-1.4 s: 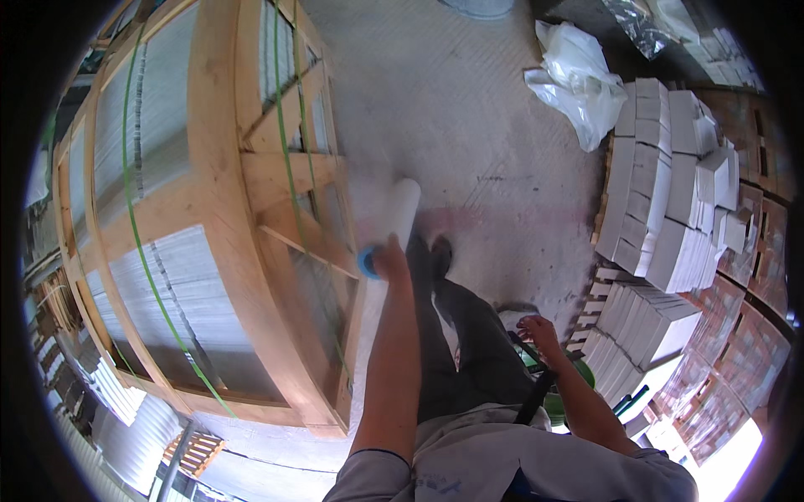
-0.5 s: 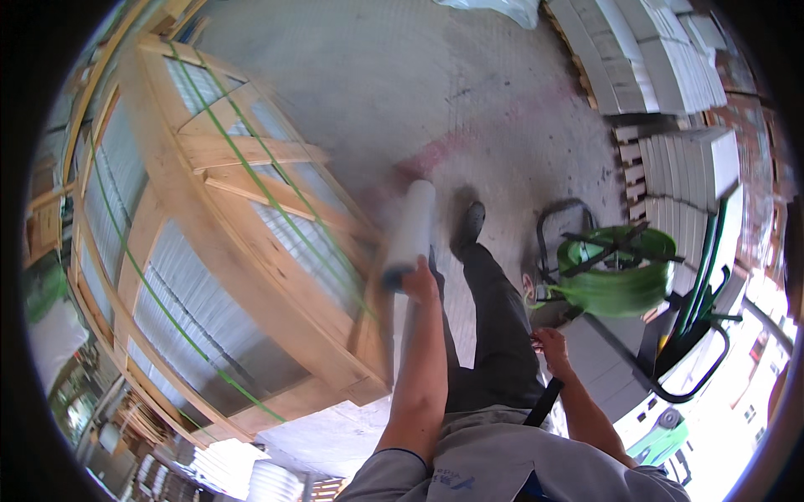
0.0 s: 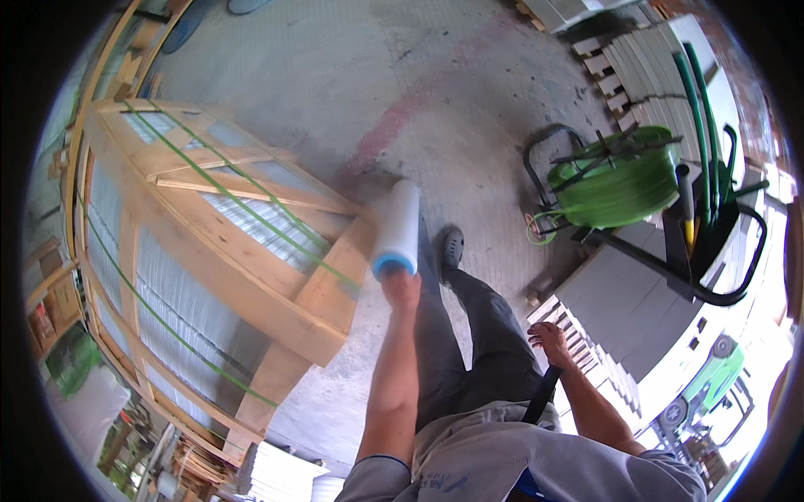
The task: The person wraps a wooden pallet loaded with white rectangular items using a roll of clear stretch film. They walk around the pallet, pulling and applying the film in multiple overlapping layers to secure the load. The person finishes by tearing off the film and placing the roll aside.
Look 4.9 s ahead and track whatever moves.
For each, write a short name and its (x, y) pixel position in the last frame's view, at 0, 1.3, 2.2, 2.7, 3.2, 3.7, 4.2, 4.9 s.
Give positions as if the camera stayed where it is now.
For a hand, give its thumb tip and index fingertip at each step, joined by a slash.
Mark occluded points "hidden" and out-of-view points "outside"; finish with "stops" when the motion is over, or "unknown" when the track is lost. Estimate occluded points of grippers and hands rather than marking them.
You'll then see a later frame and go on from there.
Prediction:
roll of clear stretch film with blue end cap: (398, 228) (388, 335) (336, 377) (334, 389) (313, 402) (298, 409) (283, 409) (250, 397)
left hand: (416, 269)/(407, 273) (377, 357)/(368, 358) (338, 386)/(329, 389) (328, 400)/(319, 396) (306, 418)/(300, 414) (291, 421)/(282, 415) (274, 419)/(267, 410) (233, 400)/(226, 390)
right hand: (538, 326)/(531, 328) (452, 430)/(447, 429) (389, 462)/(386, 460) (363, 469)/(360, 466) (354, 476)/(352, 474) (302, 470)/(300, 467) (278, 464)/(275, 461) (230, 444)/(228, 441)

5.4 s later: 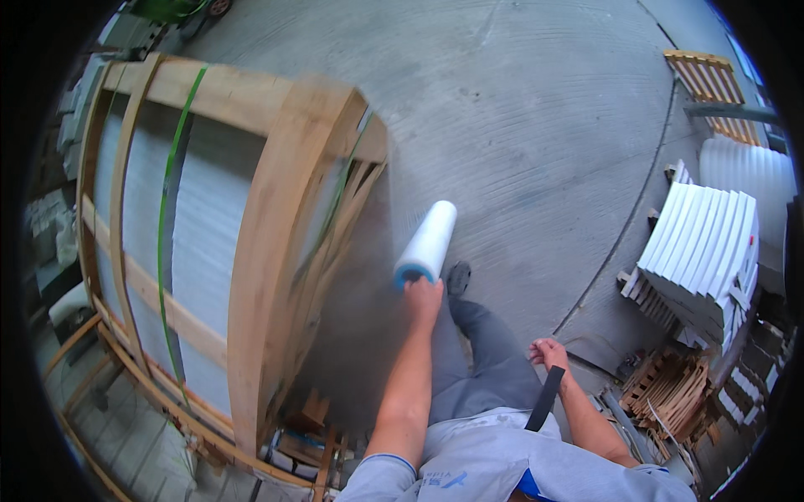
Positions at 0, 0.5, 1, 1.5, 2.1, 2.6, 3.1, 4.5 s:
roll of clear stretch film with blue end cap: (427, 243) (414, 282) (379, 318) (366, 345) (341, 370) (334, 378) (315, 383) (255, 371)
left hand: (441, 281)/(426, 285) (423, 306)/(403, 310) (384, 357)/(374, 350) (363, 364)/(353, 361) (334, 396)/(321, 390) (322, 400)/(313, 393) (292, 399)/(285, 393) (236, 370)/(227, 356)
right hand: (539, 340)/(534, 343) (522, 400)/(518, 400) (454, 432)/(450, 431) (436, 444)/(433, 443) (393, 459)/(390, 456) (333, 461)/(331, 458) (301, 457)/(299, 454) (218, 401)/(216, 397)

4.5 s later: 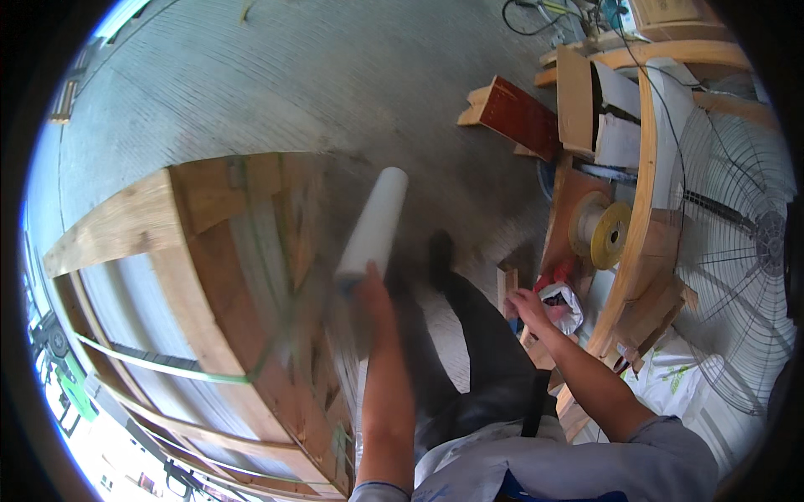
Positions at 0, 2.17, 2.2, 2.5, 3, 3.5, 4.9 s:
roll of clear stretch film with blue end cap: (373, 227) (460, 433) (460, 434) (437, 458) (414, 479) (386, 478) (306, 487)
left hand: (374, 263)/(369, 284) (395, 493)/(398, 488) (396, 496)/(398, 490) outside outside outside outside/(266, 494)
right hand: (511, 295)/(507, 300) (561, 349)/(546, 342) (561, 352)/(546, 345) (535, 392)/(524, 379) (498, 427)/(488, 418) (453, 439)/(444, 435) (363, 488)/(359, 478)

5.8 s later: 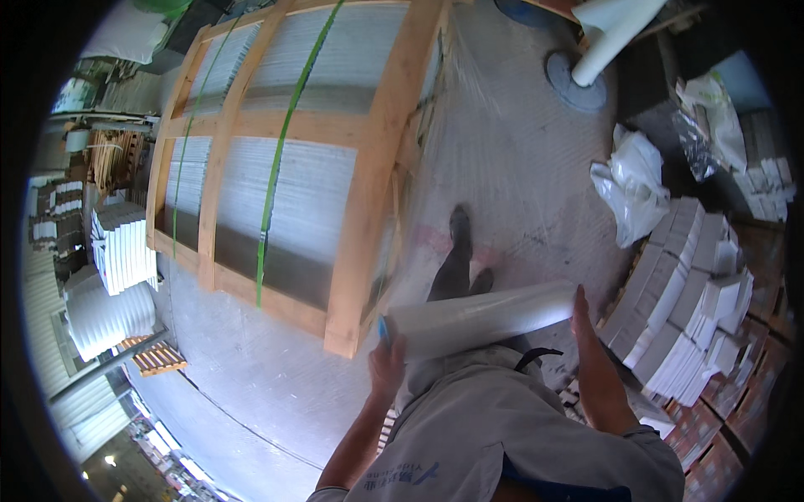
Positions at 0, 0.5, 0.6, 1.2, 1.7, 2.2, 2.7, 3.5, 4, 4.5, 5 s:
roll of clear stretch film with blue end cap: (481, 319) (431, 368) (415, 371) (370, 358) (315, 342) (265, 353) (223, 342) (172, 285) (170, 241) (174, 200) (164, 166)
left hand: (401, 337)/(398, 342) (359, 386)/(353, 381) (345, 383)/(342, 381) (310, 371)/(307, 367) (264, 329)/(257, 324) (221, 324)/(222, 316) (187, 312)/(187, 306) (142, 258)/(143, 252) (139, 222)/(142, 214) (148, 190)/(155, 181) (149, 150)/(158, 144)
right hand: (580, 287)/(567, 291) (529, 346)/(517, 345) (514, 353)/(502, 354) (450, 357)/(436, 355) (380, 378)/(373, 368) (321, 400)/(316, 387) (265, 394)/(267, 383) (208, 334)/(206, 321) (200, 280)/(202, 270) (187, 237)/(192, 227) (164, 206)/(171, 198)

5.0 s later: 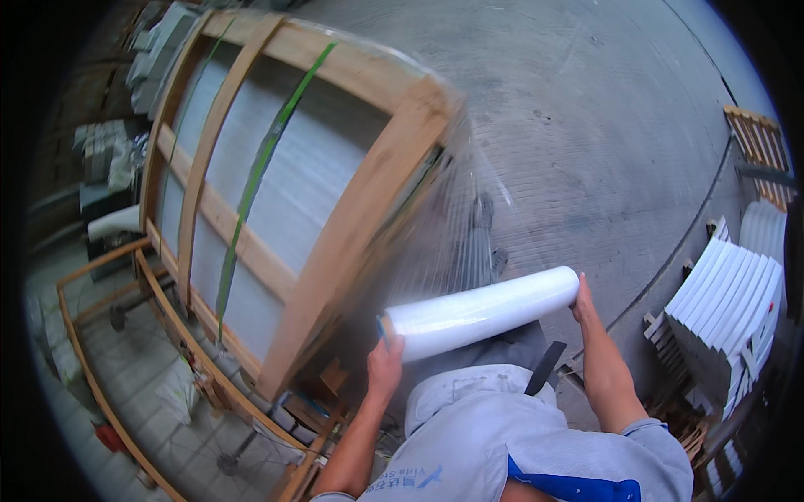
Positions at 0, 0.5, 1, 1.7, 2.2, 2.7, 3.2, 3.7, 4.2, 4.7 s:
roll of clear stretch film with blue end cap: (480, 312) (432, 353) (366, 398) (321, 399) (286, 368) (256, 357) (237, 345) (208, 314) (179, 285) (164, 261)
left hand: (398, 337)/(396, 333) (348, 373)/(346, 359) (298, 412)/(296, 401) (265, 411)/(263, 403) (240, 385)/(240, 375) (215, 357)/(212, 348) (196, 339)/(196, 329) (168, 302)/(169, 290) (148, 269)/(151, 259) (137, 241)/(142, 231)
right hand: (583, 272)/(566, 277) (550, 334)/(536, 328) (471, 394)/(463, 386) (400, 399)/(394, 393) (353, 381)/(349, 372) (310, 385)/(307, 372) (282, 389)/(285, 377) (243, 364)/(247, 353) (206, 333)/(211, 325) (186, 314)/(191, 306)

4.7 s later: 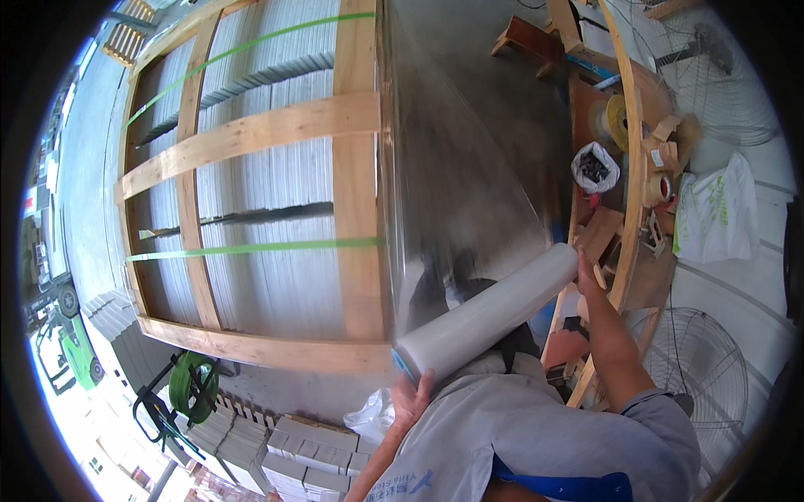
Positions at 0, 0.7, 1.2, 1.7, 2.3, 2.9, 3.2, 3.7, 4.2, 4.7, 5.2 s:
roll of clear stretch film with blue end cap: (487, 315) (441, 358) (373, 365) (333, 390) (299, 396) (232, 385) (215, 381) (189, 349) (173, 326) (152, 286) (133, 263)
left hand: (430, 372)/(419, 372) (388, 407)/(380, 408) (317, 391)/(308, 390) (275, 395)/(269, 390) (241, 391)/(235, 381) (185, 370)/(185, 362) (171, 369)/(171, 359) (147, 333)/(148, 324) (134, 318)/(134, 310) (120, 278)/(123, 272) (108, 256)/(111, 248)
right hand: (582, 245)/(572, 253) (520, 310)/(508, 316) (459, 354)/(446, 354) (415, 398)/(403, 391) (377, 424)/(374, 411) (298, 423)/(296, 411) (278, 416)/(275, 405) (239, 388)/(237, 377) (219, 360)/(218, 349) (175, 317)/(184, 315) (149, 303)/(156, 292)

